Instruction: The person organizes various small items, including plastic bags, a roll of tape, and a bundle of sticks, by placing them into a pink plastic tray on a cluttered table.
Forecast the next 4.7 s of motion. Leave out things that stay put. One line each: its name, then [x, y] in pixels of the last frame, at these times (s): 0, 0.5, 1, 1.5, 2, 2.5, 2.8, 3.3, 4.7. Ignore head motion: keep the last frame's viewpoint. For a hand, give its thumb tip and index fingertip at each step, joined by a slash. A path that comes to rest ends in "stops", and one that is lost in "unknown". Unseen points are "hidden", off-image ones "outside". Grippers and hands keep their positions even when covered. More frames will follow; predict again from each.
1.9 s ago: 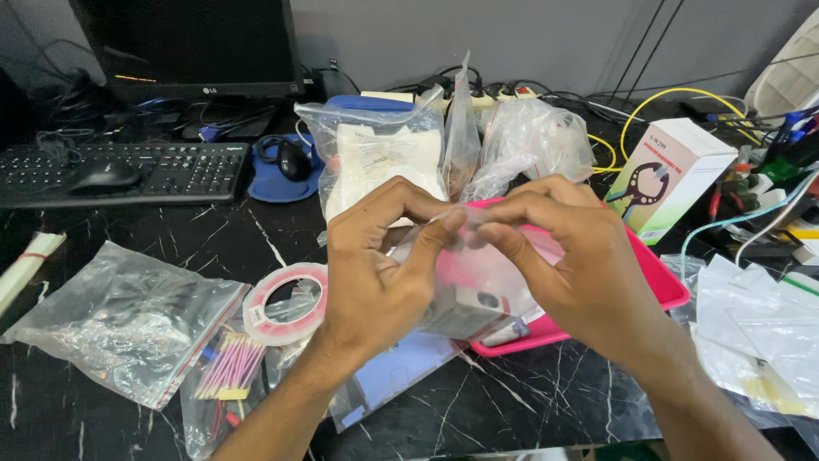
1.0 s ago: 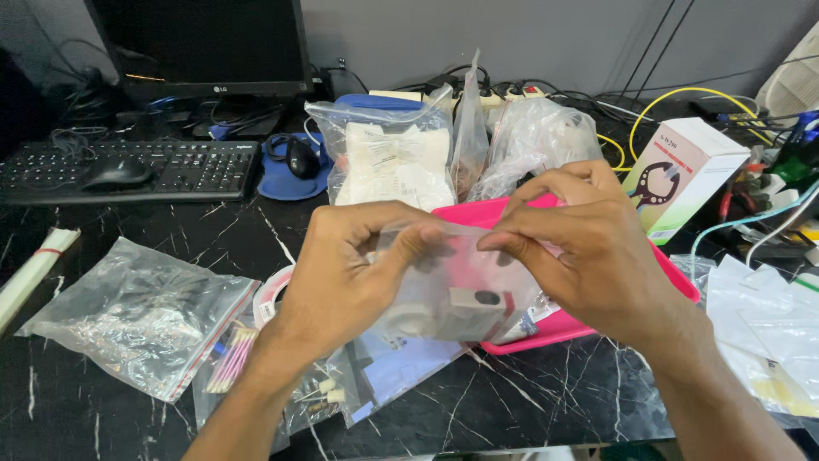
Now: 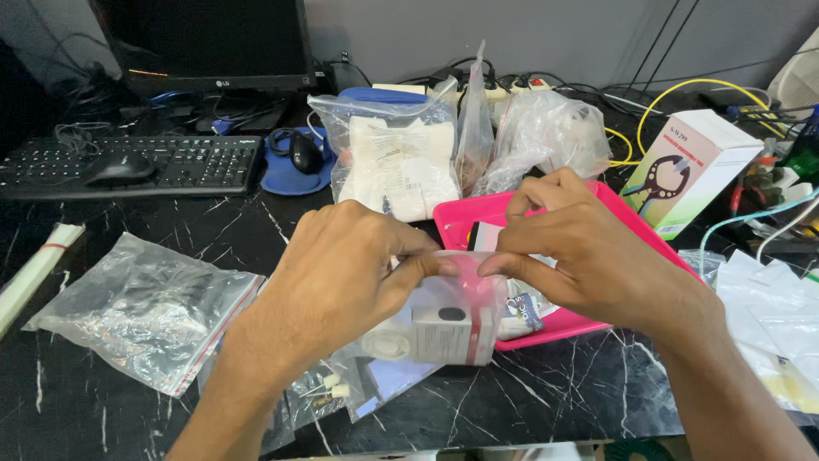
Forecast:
clear zip bag with white tape roll and small box: [433, 311] [475, 284] [653, 308] [795, 415] outside outside outside [603, 251] [640, 229]
flat white plastic packets with black parts: [486, 238] [486, 238] [486, 238] [486, 238] [486, 238] [486, 238] [486, 238] [486, 238] [558, 280]
left hand: [440, 255]/[443, 269] [481, 218]/[440, 249] [625, 304]/[622, 303] [785, 423]/[815, 354] outside outside outside [515, 303]/[481, 217] [561, 328]/[526, 231]
right hand: [485, 269]/[493, 285] [490, 338]/[492, 299] [612, 302]/[602, 307] outside/[787, 396] outside outside outside [658, 257]/[661, 209] [677, 221]/[680, 203]

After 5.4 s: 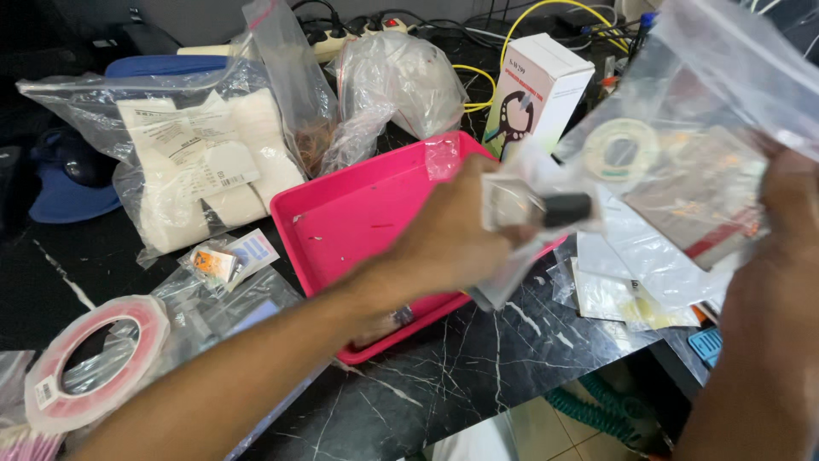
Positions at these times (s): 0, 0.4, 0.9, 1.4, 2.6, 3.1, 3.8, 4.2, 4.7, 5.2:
clear zip bag with white tape roll and small box: [685, 147] [692, 235] [655, 226] [640, 200] [668, 238] [667, 241] [564, 246] [436, 234] [384, 283] [405, 278]
flat white plastic packets with black parts: [535, 215] [627, 295] [601, 284] stops
small dark packet with white lettering: [384, 327] [384, 327] [450, 307] [518, 287] [573, 336] stops
tiny clear plastic bag: [442, 156] [442, 156] [442, 156] [442, 156] [470, 168] [486, 148] hidden hidden hidden hidden
left hand: [533, 235]/[506, 178] [616, 286]/[594, 257] [418, 287]/[394, 249] [531, 293]/[511, 264] [470, 217]/[468, 194] [464, 189]/[467, 138] [482, 162]/[478, 197] [395, 231]/[393, 200] [336, 251]/[346, 248] [370, 235]/[395, 237]
right hand: [789, 157]/[779, 154] [751, 236]/[746, 232] [719, 227]/[718, 225] [714, 196]/[712, 189] [721, 241]/[715, 272] [721, 247]/[715, 272] [619, 246]/[608, 238] [470, 225]/[463, 224] [471, 336]/[395, 296] [445, 295]/[428, 281]

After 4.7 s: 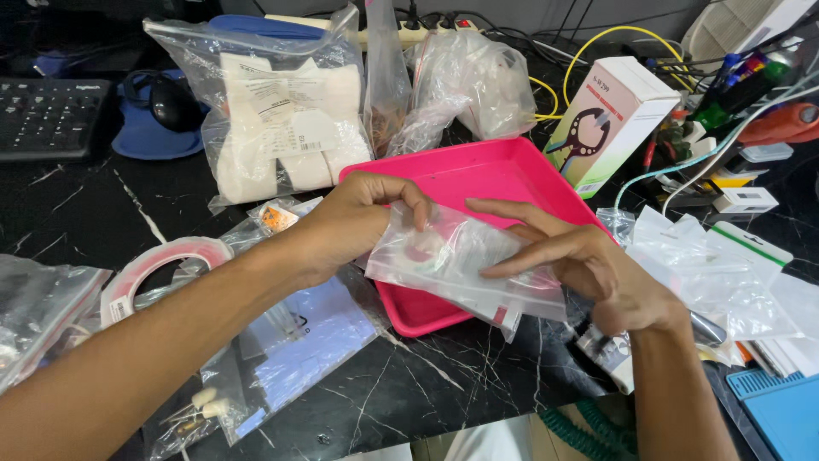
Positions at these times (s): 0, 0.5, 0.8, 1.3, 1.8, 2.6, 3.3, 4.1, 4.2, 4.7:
clear zip bag with white tape roll and small box: [463, 266] [480, 266] [561, 265] [602, 268] [309, 243] [50, 214] [64, 202] stops
left hand: [413, 230]/[426, 228] [460, 218]/[474, 226] [459, 306]/[491, 244] [359, 250]/[396, 228] [10, 241]/[59, 207] [54, 253]/[51, 226] [152, 351]/[146, 329] [287, 285]/[287, 235] [321, 244]/[318, 175] [302, 155]/[282, 38]
right hand: [601, 319]/[483, 279] [521, 288]/[506, 272] [609, 282]/[593, 274] [638, 302]/[644, 286] [325, 269]/[306, 232] [123, 243]/[130, 247] [347, 237]/[339, 228] [418, 248]/[410, 209] [426, 237]/[427, 202] [440, 210]/[437, 191]

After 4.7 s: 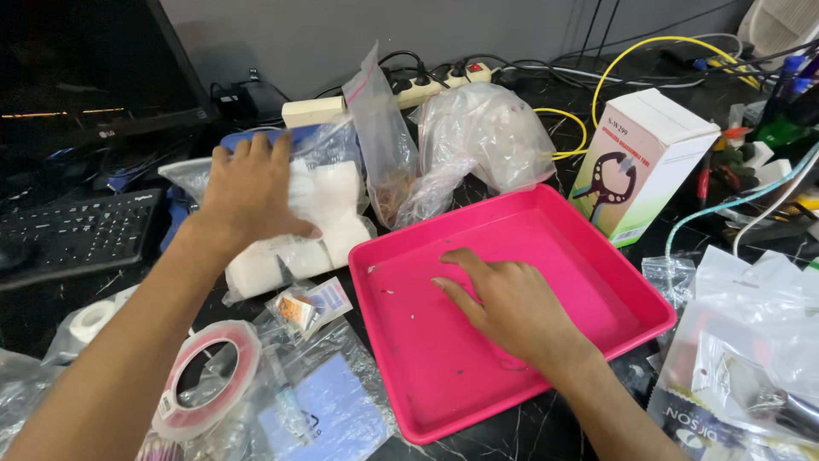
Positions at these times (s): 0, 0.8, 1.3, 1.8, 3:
large zip bag of white cloths: [294, 215] [310, 266] [305, 264] [278, 234] [238, 181]
zip bag of brown rubber bands: [383, 143] [383, 143] [420, 137] [309, 131] [328, 110]
left hand: [314, 238]/[285, 136] [350, 323]/[354, 271] [339, 349]/[347, 263] [270, 300]/[300, 235] [326, 273]/[353, 233]
right hand: [445, 286]/[443, 264] [392, 220]/[387, 183] [434, 137]/[447, 116] [333, 210]/[308, 190] [490, 317]/[417, 297]

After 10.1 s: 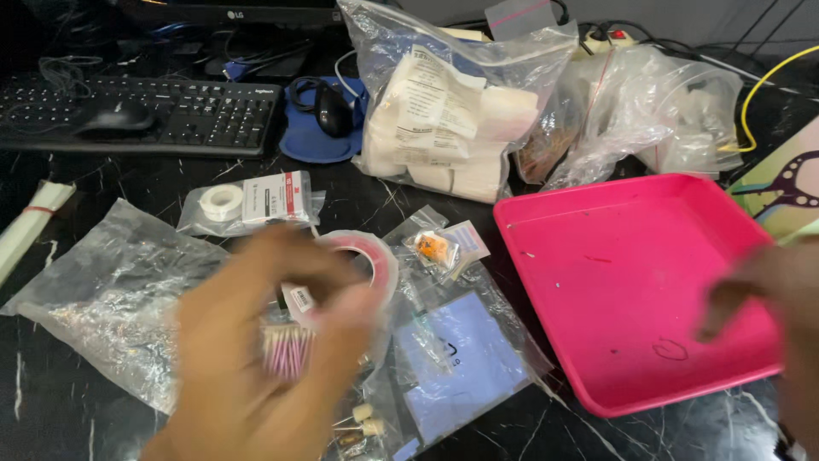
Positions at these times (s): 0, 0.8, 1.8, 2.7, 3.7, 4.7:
small white, blue and green sachets: [465, 242] [452, 252] [463, 216] [450, 219] [453, 230] [382, 232]
bundle of long white sticks: [26, 233] [26, 233] [26, 233] [26, 233] [26, 233] outside
left hand: [436, 362]/[426, 309] [402, 250]/[390, 235] [420, 225]/[425, 235] [423, 210]/[424, 205] [448, 241]/[445, 242] outside

